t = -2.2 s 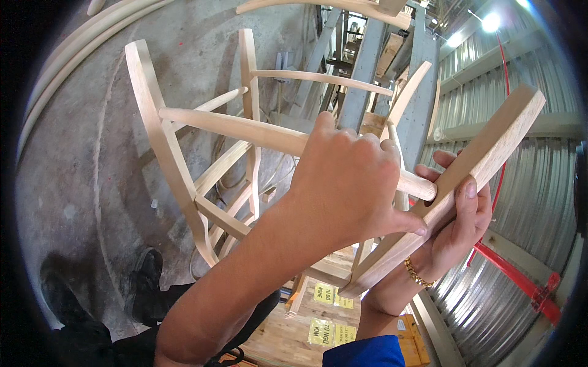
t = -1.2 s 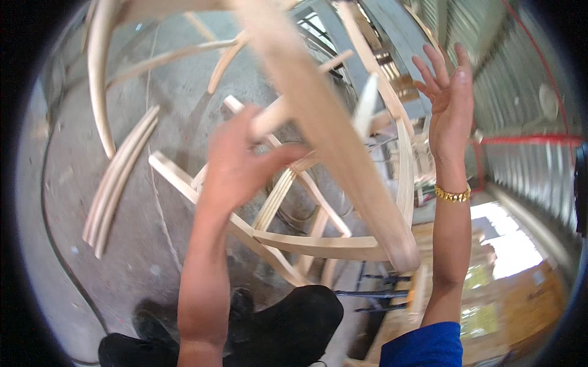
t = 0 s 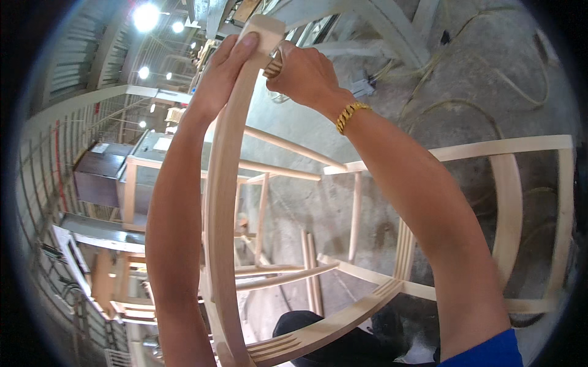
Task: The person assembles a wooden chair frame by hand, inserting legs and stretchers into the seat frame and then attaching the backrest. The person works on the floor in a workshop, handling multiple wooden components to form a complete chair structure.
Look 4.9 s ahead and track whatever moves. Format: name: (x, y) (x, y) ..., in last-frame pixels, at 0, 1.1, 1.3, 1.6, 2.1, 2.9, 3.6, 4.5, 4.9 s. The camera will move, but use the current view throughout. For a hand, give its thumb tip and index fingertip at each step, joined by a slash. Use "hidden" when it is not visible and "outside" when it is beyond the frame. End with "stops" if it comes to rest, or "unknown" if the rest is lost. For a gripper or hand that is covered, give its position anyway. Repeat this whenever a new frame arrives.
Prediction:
wooden chair frame: (349, 220) (346, 217) (352, 219) (341, 234) (316, 240) (344, 231) (393, 225) (352, 196) hidden
left hand: (248, 38)/(251, 44) outside (210, 4)/(222, 4) (187, 82)/(189, 74) (209, 139)/(201, 123) (211, 126)/(208, 110) (239, 189)/(250, 161) (181, 189)/(191, 178) (85, 181)/(108, 178)
right hand: (270, 79)/(280, 68) (285, 92)/(292, 86) (279, 98)/(284, 92) (267, 93)/(282, 71) (232, 143)/(233, 139) (269, 148)/(269, 145) (518, 187)/(529, 185) (558, 197)/(572, 205) unknown

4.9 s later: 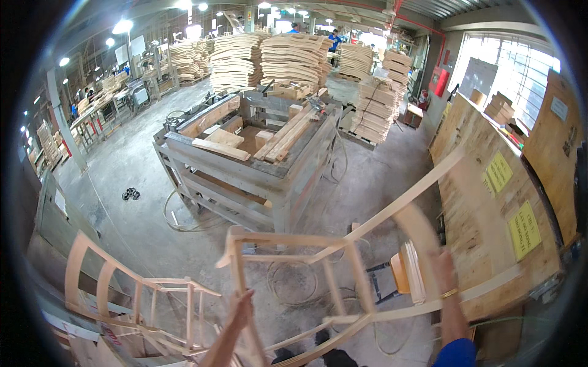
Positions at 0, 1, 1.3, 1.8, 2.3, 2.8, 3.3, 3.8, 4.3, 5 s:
wooden chair frame: (354, 280) (402, 150) (375, 111) (314, 72) (277, 64) (255, 68) (246, 97) (242, 111) (238, 122) (239, 131)
left hand: (250, 293)/(248, 292) (354, 176)/(348, 170) (271, 107)/(237, 92) (270, 84)/(258, 79) (265, 84)/(256, 85) (250, 81)/(244, 84) (238, 107)/(237, 110) (232, 122)/(233, 124) (233, 136)/(232, 138) (230, 141)/(219, 137)
right hand: (425, 254)/(436, 252) (493, 186)/(474, 178) (461, 116)/(446, 116) (377, 50)/(368, 53) (320, 48)/(315, 52) (293, 57)/(289, 61) (277, 80)/(275, 83) (267, 92)/(265, 95) (264, 108)/(260, 109) (266, 118)/(263, 119)

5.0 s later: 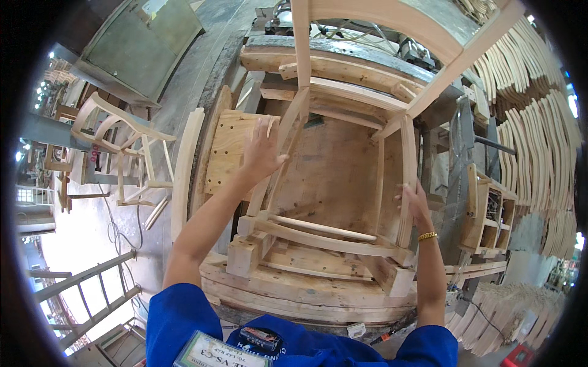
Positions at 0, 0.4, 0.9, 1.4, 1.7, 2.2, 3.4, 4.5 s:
wooden chair frame: (345, 142) (343, 138) (343, 138) (343, 138) (343, 138) (345, 131) (349, 124) (356, 138)
small dark green block: (314, 123) (314, 123) (310, 122) (334, 152) (338, 158) stops
left hand: (282, 151)/(277, 122) (283, 143)/(276, 113) (282, 140)/(284, 109) (287, 136)/(287, 111) (265, 115)/(268, 102) (212, 129)/(196, 116) (393, 119)/(388, 93) (337, 126)/(338, 101)
right hand: (405, 187)/(407, 176) (374, 169)/(374, 153) (314, 123)/(313, 116) (329, 158)/(341, 150) (432, 147)/(432, 143) (416, 158)/(409, 148) (403, 156)/(402, 155) (428, 182)/(404, 180)

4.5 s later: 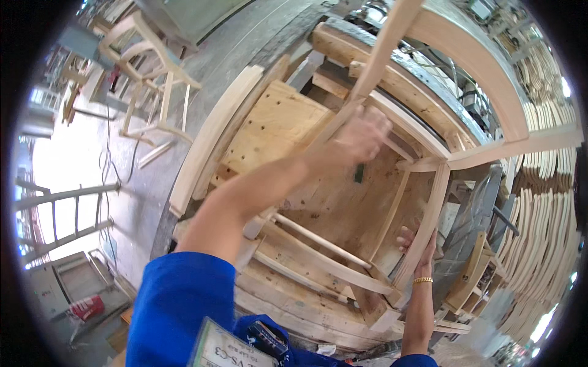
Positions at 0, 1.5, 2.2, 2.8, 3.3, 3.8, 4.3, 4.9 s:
wooden chair frame: (386, 161) (389, 154) (354, 148) (369, 157) (370, 160) (370, 158) (369, 162) (370, 166)
left hand: (372, 142)/(382, 117) (323, 124)/(315, 111) (299, 117)/(304, 97) (319, 126)/(311, 110) stops
right hand: (436, 225)/(414, 215) (409, 228)/(407, 232) (435, 340)/(437, 334) (439, 339)/(438, 332) (445, 336)/(443, 328) (436, 340)/(437, 331) (441, 336)/(441, 328) (437, 339)/(437, 331)

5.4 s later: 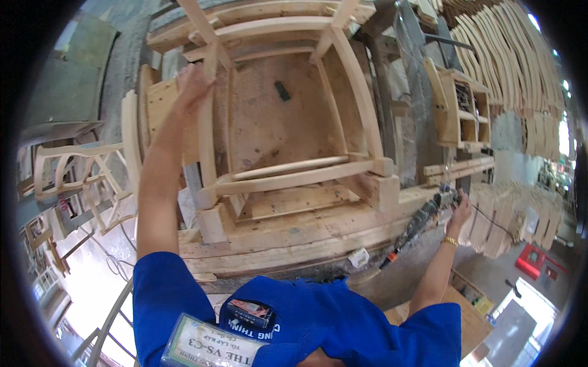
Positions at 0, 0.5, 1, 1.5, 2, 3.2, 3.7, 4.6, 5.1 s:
wooden chair frame: (285, 78) (279, 80) (282, 83) (284, 89) (279, 88) (277, 60) stops
left hand: (212, 77)/(199, 68) (220, 76)/(204, 65) (219, 73)/(202, 60) (221, 71)/(207, 64) (212, 115)/(206, 98) (228, 211)/(209, 197) (227, 194)/(215, 192) (214, 194)/(208, 189) (213, 184)/(193, 172)
right hand: (464, 192)/(459, 187) (465, 188)/(460, 183) (464, 190)/(459, 186) (465, 193)/(462, 188) (462, 188)/(462, 186) (425, 127)/(434, 114) (380, 143)/(385, 129) (444, 190)/(443, 180) (421, 217)/(428, 210)

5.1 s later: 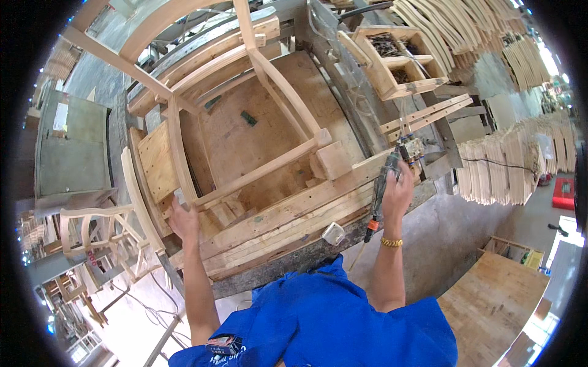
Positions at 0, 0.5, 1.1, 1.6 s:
wooden chair frame: (221, 96) (213, 90) (218, 99) (232, 61)
left hand: (197, 202)/(182, 197) (266, 184)/(260, 179) (269, 186)/(265, 182) (273, 154)/(265, 148)
right hand: (393, 173)/(400, 163) (357, 50)/(356, 40) (311, 80)/(307, 70) (415, 293)/(417, 286)

